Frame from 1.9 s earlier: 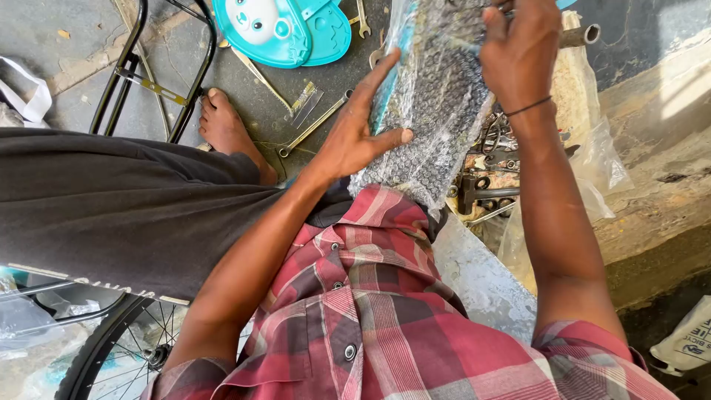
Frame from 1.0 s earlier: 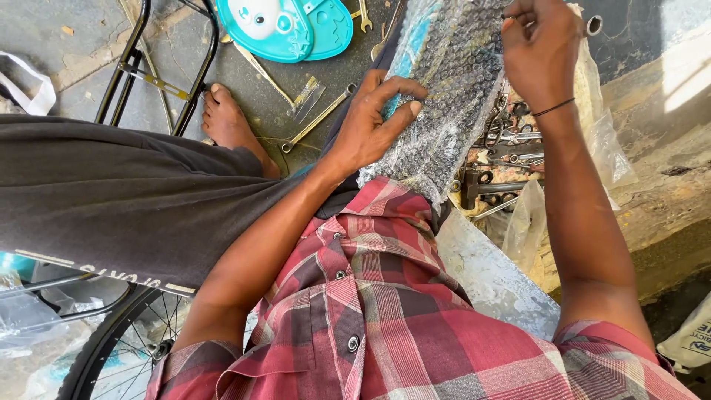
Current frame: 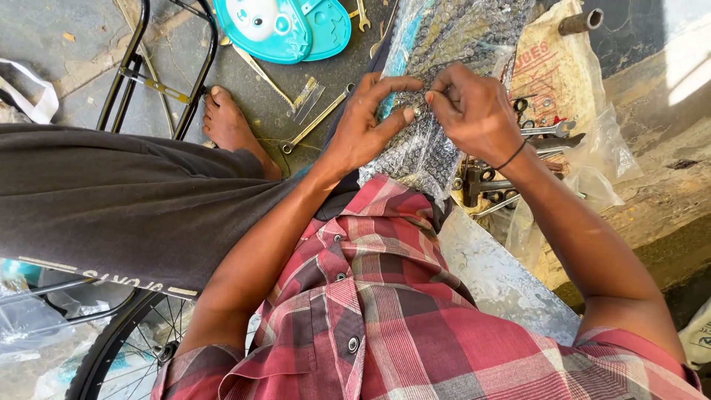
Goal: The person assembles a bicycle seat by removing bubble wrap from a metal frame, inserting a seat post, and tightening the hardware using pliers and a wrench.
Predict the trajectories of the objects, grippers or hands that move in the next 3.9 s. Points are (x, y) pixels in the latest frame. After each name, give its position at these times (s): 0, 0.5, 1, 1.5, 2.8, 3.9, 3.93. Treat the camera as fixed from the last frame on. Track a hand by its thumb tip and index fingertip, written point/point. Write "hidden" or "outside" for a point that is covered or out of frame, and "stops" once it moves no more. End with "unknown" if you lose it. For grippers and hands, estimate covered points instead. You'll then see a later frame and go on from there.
left hand: (409, 118)/(413, 90) (399, 126)/(405, 112) (401, 125)/(403, 101) (399, 121)/(402, 99) (400, 122)/(419, 88) (445, 130)/(413, 83) (444, 129)/(413, 83)
right hand: (435, 96)/(440, 95) (434, 100)/(440, 95) (416, 109)/(431, 109) (412, 113)/(431, 113) (417, 113)/(430, 107) (458, 122)/(461, 123) (459, 120)/(461, 120)

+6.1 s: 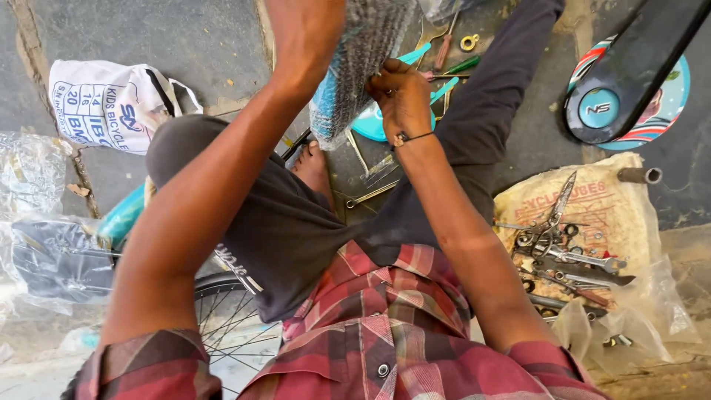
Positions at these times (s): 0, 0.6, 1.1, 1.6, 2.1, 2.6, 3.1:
bubble-wrapped seat pad: (361, 50) (371, 68) (366, 100) (374, 96) (381, 85) (298, 83) (230, 82)
turquoise plastic bear-face guard: (378, 114) (378, 114) (378, 114) (378, 114) (378, 114) (378, 114) (365, 81)
left hand: outside outside/(300, 12) (345, 1)/(342, 16) outside/(349, 13) outside/(319, 26) unknown
right hand: (388, 71)/(387, 64) (421, 38)/(431, 43) (382, 18)/(396, 42) (398, 14)/(406, 37) (461, 14)/(457, 39) (423, 108)/(418, 104) (400, 127)/(394, 129)

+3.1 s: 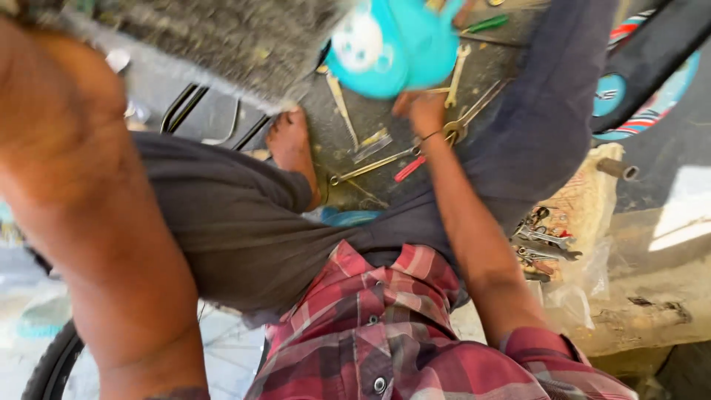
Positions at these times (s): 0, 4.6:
bubble-wrapped seat pad: (217, 39) (259, 61)
black metal carrier rack: (217, 113) (359, 103)
turquoise plastic bear-face guard: (389, 47) (358, 96)
left hand: outside/(30, 31) outside/(164, 9)
right hand: (407, 94)/(401, 94) (413, 45)/(431, 60)

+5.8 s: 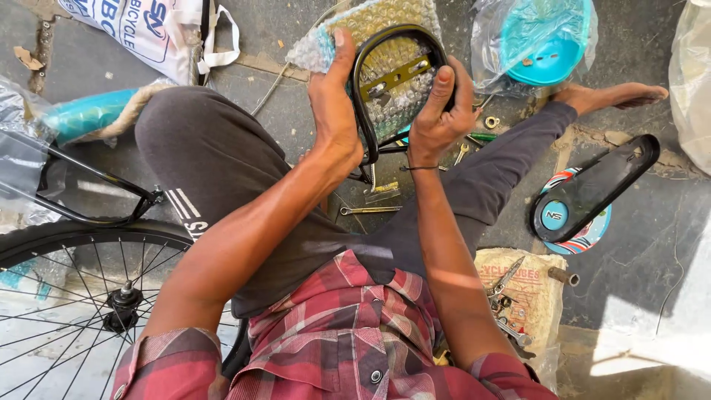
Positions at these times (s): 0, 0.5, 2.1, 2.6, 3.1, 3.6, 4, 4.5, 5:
bubble-wrapped seat pad: (380, 67) (374, 70) (393, 101) (388, 93) (398, 96) (398, 97) (397, 98) (399, 97) (407, 100)
black metal carrier rack: (398, 100) (394, 92) (429, 139) (423, 131) (435, 125) (435, 125) (435, 126) (436, 125) (441, 130)
small silver nut: hidden hidden hidden hidden hidden (485, 83) (468, 86) hidden hidden
left hand: (338, 37)/(354, 32) (371, 46)/(357, 36) (424, 74)/(401, 65) (430, 72)/(399, 64) (437, 80)/(394, 54) (439, 81)/(405, 66) (435, 82)/(402, 64) (437, 89)/(407, 65) (441, 92)/(420, 73)
right hand: (445, 73)/(449, 58) (463, 69)/(442, 43) (441, 108)/(451, 100) (436, 106)/(438, 94) (466, 93)/(467, 91) (486, 85)/(491, 86) (478, 92)/(476, 82) (481, 91)/(481, 89) (478, 90)/(483, 88)

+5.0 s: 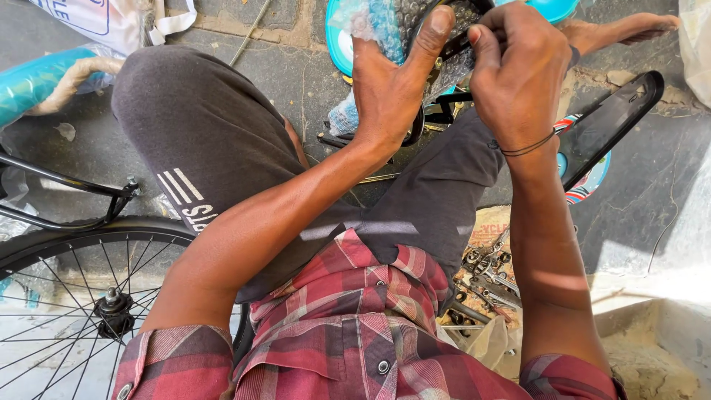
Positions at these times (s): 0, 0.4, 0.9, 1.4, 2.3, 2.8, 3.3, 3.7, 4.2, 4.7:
bubble-wrapped seat pad: (398, 47) (398, 46) (397, 47) (395, 46) (400, 46) (401, 45) (402, 43) (408, 41) (395, 26) (395, 35)
black metal carrier rack: (439, 80) (438, 79) (438, 80) (438, 78) (439, 80) (442, 79) (443, 77) (445, 75) (442, 59) (436, 67)
left hand: (439, 31)/(410, 13) (442, 29)/(424, 41) (441, 32)/(416, 49) (441, 26)/(408, 25) (444, 34)/(414, 53) (446, 34)/(424, 42) (449, 27)/(415, 15) (447, 23)/(408, 16) (424, 10)/(396, 21) (419, 11)/(392, 39)
right hand: (479, 28)/(485, 25) (487, 33)/(490, 33) (485, 31)/(483, 27) (486, 33)/(489, 31) (484, 37)/(489, 38) (485, 33)/(494, 41) (489, 41)/(490, 38) (486, 54)/(483, 55) (459, 84)/(467, 39) (445, 100)/(442, 61)

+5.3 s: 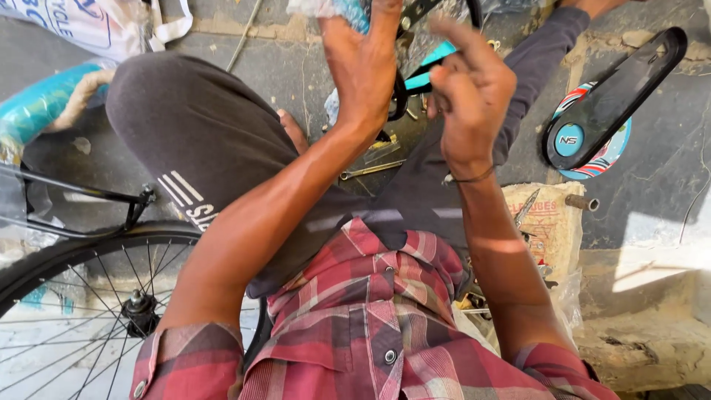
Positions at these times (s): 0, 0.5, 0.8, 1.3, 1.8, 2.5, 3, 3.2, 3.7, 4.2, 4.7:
bubble-wrapped seat pad: (367, 22) (369, 21) (364, 9) outside (410, 8) outside (472, 61) (492, 81) (487, 95) (503, 77) outside
black metal carrier rack: (417, 50) (408, 71) (403, 44) (441, 42) (423, 19) (461, 13) (501, 66) (490, 86) (494, 97) (498, 68) outside
left hand: outside/(366, 26) outside outside/(357, 3) outside (311, 34)/(365, 30) (401, 69)/(412, 16) (366, 69)/(373, 55) (382, 84)/(389, 50) (379, 80)/(386, 61) (395, 71)/(435, 87) outside
right hand: (428, 72)/(423, 22) (421, 14)/outside (442, 23)/(458, 2) (505, 31)/(508, 13) (526, 42)/(566, 8) (566, 18)/outside (474, 163)/(530, 146) (455, 189)/(505, 178) (441, 192)/(495, 183) (500, 174)/(569, 138) (628, 15)/outside

